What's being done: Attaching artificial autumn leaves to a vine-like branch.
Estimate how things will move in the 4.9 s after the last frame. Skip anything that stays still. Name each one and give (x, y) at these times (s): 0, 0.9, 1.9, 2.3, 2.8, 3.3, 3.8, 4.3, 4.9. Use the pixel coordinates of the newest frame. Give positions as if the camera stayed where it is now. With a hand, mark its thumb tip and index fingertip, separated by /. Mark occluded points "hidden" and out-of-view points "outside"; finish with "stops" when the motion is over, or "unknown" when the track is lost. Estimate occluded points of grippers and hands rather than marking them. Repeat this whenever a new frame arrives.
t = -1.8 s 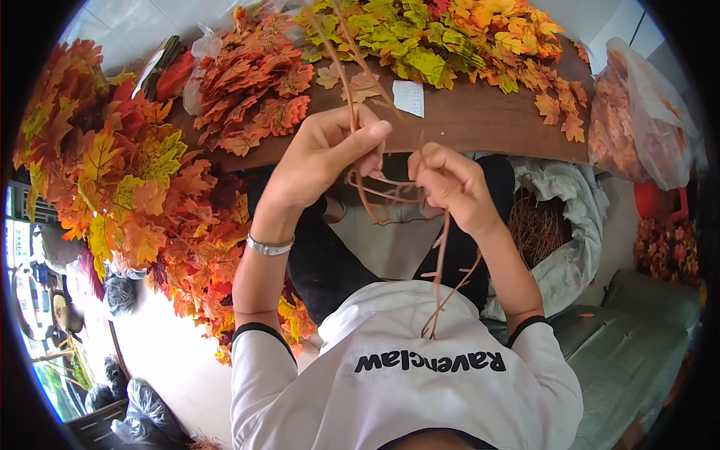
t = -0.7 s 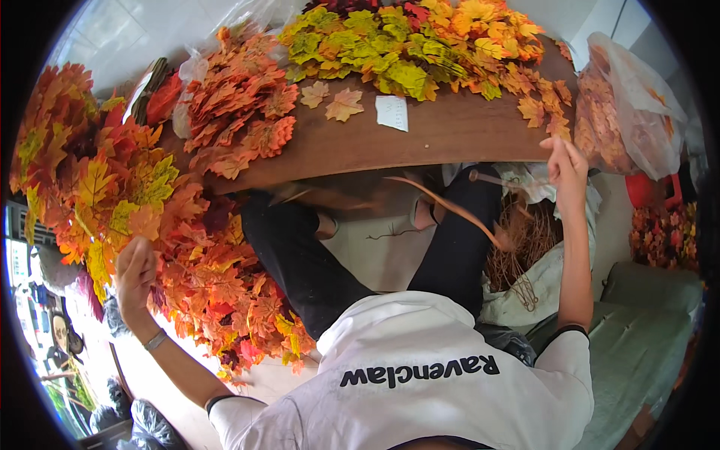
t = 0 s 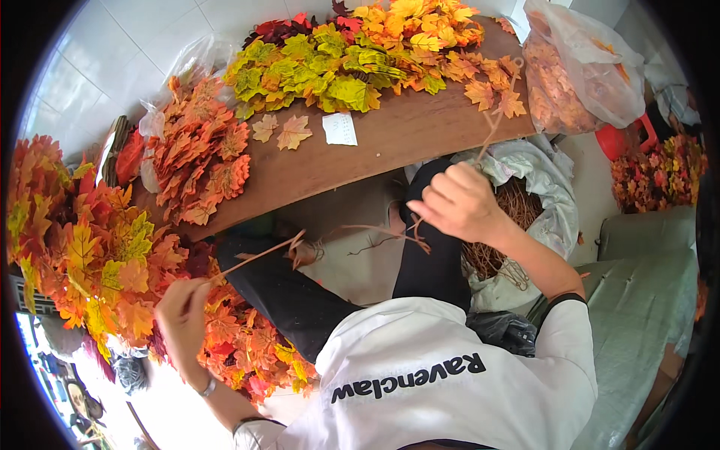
brown plastic vine branch: (354, 228) (336, 215) (330, 240) (300, 198) (300, 172) (310, 162) (293, 169) (343, 196) (335, 194)
left hand: (203, 286)/(203, 284) (327, 223)/(324, 216) (332, 272)/(332, 270) (295, 209)/(312, 204) (299, 165)/(308, 158) (315, 177)/(317, 165) (292, 180)/(293, 172) (340, 255)/(345, 247) (337, 246)/(345, 237)
right hand: (420, 203)/(440, 203) (379, 193)/(362, 192) (325, 206)/(325, 207) (348, 177)/(342, 175) (313, 172)/(311, 172) (316, 167)/(318, 167) (306, 163)/(305, 168) (289, 136)/(293, 142) (240, 150)/(245, 153)

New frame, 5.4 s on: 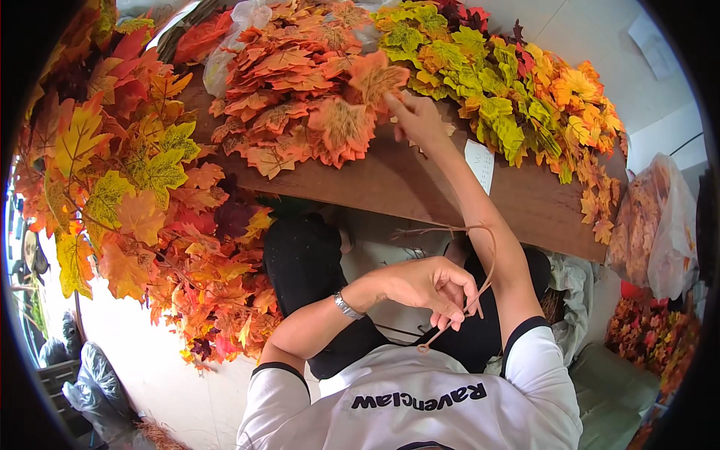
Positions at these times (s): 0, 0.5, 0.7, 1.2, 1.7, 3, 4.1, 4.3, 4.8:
brown plastic vine branch: (491, 270) (487, 272) (488, 273) (482, 268) (462, 237) (466, 238) (464, 244) (456, 235) (451, 213)
coral-red maple leaf sprig: (362, 97) (398, 120) (395, 159) (386, 163) (511, 190) (489, 200) (501, 242) (494, 246) (491, 257)
left hand: (465, 319)/(469, 314) (461, 323)/(464, 314) (463, 325)/(463, 317) (469, 305)/(471, 298) (464, 239)/(463, 233) (469, 238)/(463, 224) (461, 236)/(460, 229) (455, 240)/(450, 232) (468, 255)/(459, 252)
right hand: (385, 104)/(389, 118) (417, 143)/(415, 121) (435, 175)/(433, 161) (401, 159)/(398, 152) (512, 206)/(510, 185) (483, 232)/(473, 234) (485, 269)/(460, 242) (478, 229)/(476, 220) (498, 110)/(496, 105)

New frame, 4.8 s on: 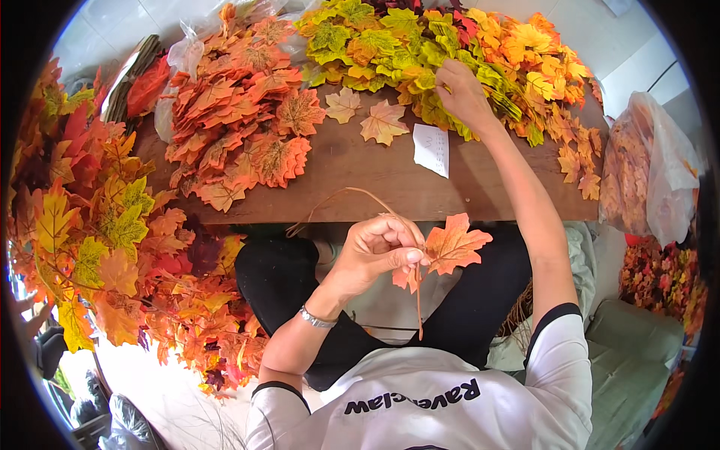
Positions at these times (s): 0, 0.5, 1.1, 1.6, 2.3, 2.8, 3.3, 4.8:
brown plastic vine branch: (391, 211) (404, 218) (416, 230) (418, 230) (401, 215) (407, 236) (409, 235) (406, 227)
coral-red maple leaf sprig: (443, 251) (448, 247) (453, 248) (454, 249) (437, 234) (411, 257) (393, 268) (391, 272)
yellow-green maple leaf sprig: (439, 81) (461, 42) (517, 159) (517, 146) (471, 2) (409, 192) (400, 175) (412, 178)
left hand: (418, 253)/(409, 251) (428, 252)/(419, 252) (430, 254)/(419, 250) (432, 254)/(421, 250) (416, 235)/(409, 235) (405, 223)/(398, 222) (413, 229)/(401, 207) (381, 204)/(391, 196)
right hand: (441, 86)/(438, 81) (498, 50)/(496, 46) (549, 171)/(549, 165) (520, 162)/(524, 160) (495, 8)/(486, 5) (419, 208)/(417, 197) (426, 209)/(413, 212) (423, 215)/(410, 208)

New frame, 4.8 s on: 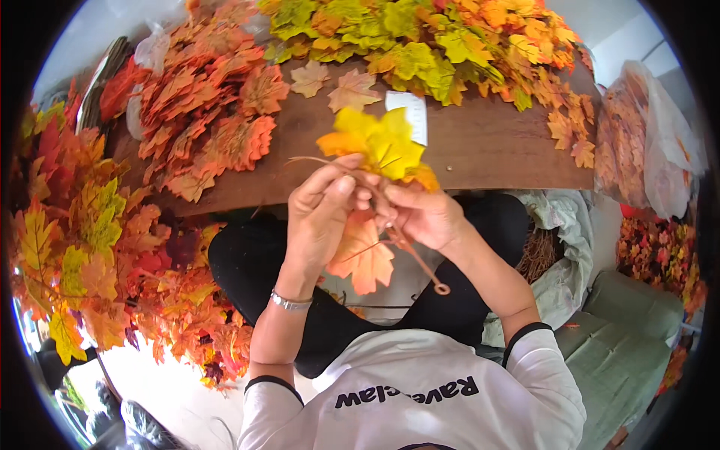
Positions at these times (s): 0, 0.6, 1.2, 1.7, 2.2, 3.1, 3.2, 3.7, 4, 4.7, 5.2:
brown plastic vine branch: (377, 200) (354, 196) (377, 189) (389, 206) (365, 197) (357, 180) (358, 187) (352, 182) stops
coral-red maple leaf sprig: (363, 252) (377, 275) (406, 243) (444, 257) (374, 296) (403, 255) (401, 265) (391, 274) (391, 274) (390, 274) (393, 280)
yellow-green maple leaf sprig: (380, 146) (358, 233) (404, 240) (425, 232) (407, 241) hidden hidden hidden hidden hidden hidden
orange maple leaf sprig: hidden hidden (542, 85) (572, 85) (561, 91) (401, 135) (393, 139) (383, 145) (385, 148) (384, 154) (398, 155)
left hand: (347, 177)/(358, 167) (340, 197)/(350, 183) (383, 210)/(388, 199) (379, 219)/(400, 204) (387, 218)/(391, 220) (375, 197)/(379, 184) (375, 200)/(380, 194) (377, 201)/(370, 186) stops
right hand: (396, 186)/(381, 179) (466, 152)/(463, 145) (543, 73)/(542, 67) (572, 89)/(567, 86) (550, 120)/(543, 110) (408, 166)/(399, 167) (407, 173)/(397, 175) (396, 182)/(385, 193) (396, 182)/(386, 191) (393, 188)/(384, 192) (395, 194)/(386, 195)

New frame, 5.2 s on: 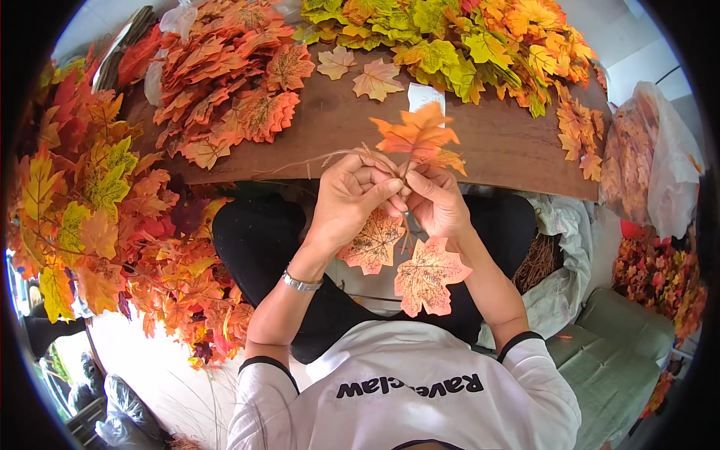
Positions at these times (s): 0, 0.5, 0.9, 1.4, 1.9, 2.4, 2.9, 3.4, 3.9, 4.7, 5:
brown plastic vine branch: (377, 160) (374, 161) (367, 163) (357, 159) (373, 171) (316, 233) (305, 287) (405, 249) (412, 249) (383, 197) (376, 195)
coral-red maple leaf sprig: (405, 261) (405, 259) (406, 258) (395, 258) (422, 271) (319, 366) (305, 361) (293, 356) (297, 353) (349, 340) (343, 338)
yellow-green maple leaf sprig: hidden hidden hidden hidden (355, 233) (308, 304) (273, 371) (333, 332) (335, 332) (358, 318) (360, 311)
orange maple leaf sprig: (421, 139) (420, 148) (415, 158) (417, 188) (417, 206) (304, 327) (250, 343) (332, 298) (333, 300) (346, 264) (346, 260)
coral-red maple leaf sprig: hidden hidden hidden hidden hidden hidden hidden (289, 71) (340, 44) (478, 114) (475, 114)
left hand: (397, 179)/(393, 169) (393, 181)/(390, 171) (396, 188)/(390, 176) (390, 192)/(389, 175) (345, 160)/(361, 146) (303, 270)/(313, 270) (285, 307)/(291, 298) (379, 284)/(387, 285) (380, 288)/(389, 282) (380, 245)/(378, 236) (377, 239)/(376, 230)
right hand: (414, 176)/(405, 177) (412, 181)/(404, 177) (413, 180)/(409, 175) (404, 203)/(405, 188) (412, 209)/(409, 199) (297, 343)/(287, 338) (323, 377)/(298, 363) (297, 68)/(315, 78) (383, 34)/(379, 45) (525, 128)/(532, 124) (469, 117)/(480, 115)

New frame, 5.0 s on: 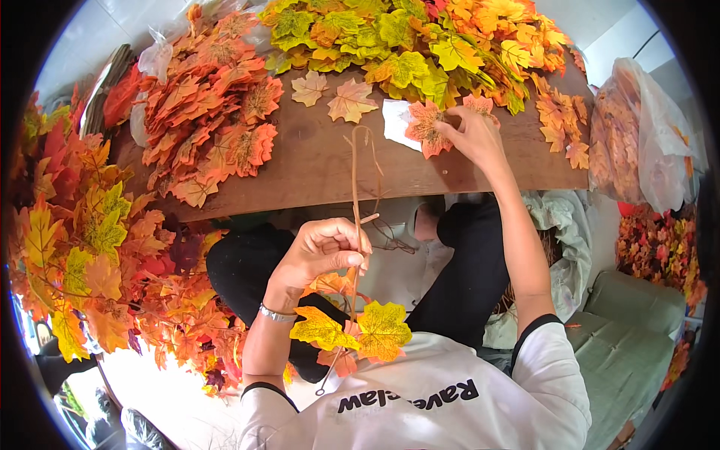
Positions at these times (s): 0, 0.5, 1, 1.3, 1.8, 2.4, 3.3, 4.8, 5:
brown plastic vine branch: (357, 219) (357, 225) (344, 213) (343, 216) (340, 213) (333, 225) (329, 209) (348, 204) (346, 207)
coral-red maple leaf sprig: (340, 358) (338, 360) (403, 325) (391, 322) (389, 318) hidden hidden (378, 272) (385, 271)
yellow-green maple leaf sprig: (353, 331) (352, 334) (368, 313) (365, 309) (365, 306) (362, 304) (370, 305) (405, 267) (407, 270)
orange maple leaf sprig: (335, 285) (333, 289) (338, 270) (335, 268) (335, 263) (325, 261) (332, 266) (367, 244) (369, 244)
coral-red maple leaf sprig: (450, 121) (483, 136) (408, 196) (385, 185) (466, 146) (390, 187) (350, 171) (358, 183) (356, 185)
left hand: (362, 261)/(360, 252) (360, 266)/(360, 259) (352, 234)/(346, 227) (349, 234)/(345, 228) (345, 230)/(344, 215) (333, 219)/(332, 203) (343, 225)/(330, 204) (344, 212)/(341, 204) (340, 213)/(342, 206)
right hand: (444, 125)/(455, 121) (476, 130)/(478, 128) (415, 188)/(408, 173) (410, 170)/(402, 157) (478, 149)/(458, 138) (394, 210)/(385, 191) (356, 211)/(349, 208) (497, 43)/(502, 46) (508, 39)/(513, 41)

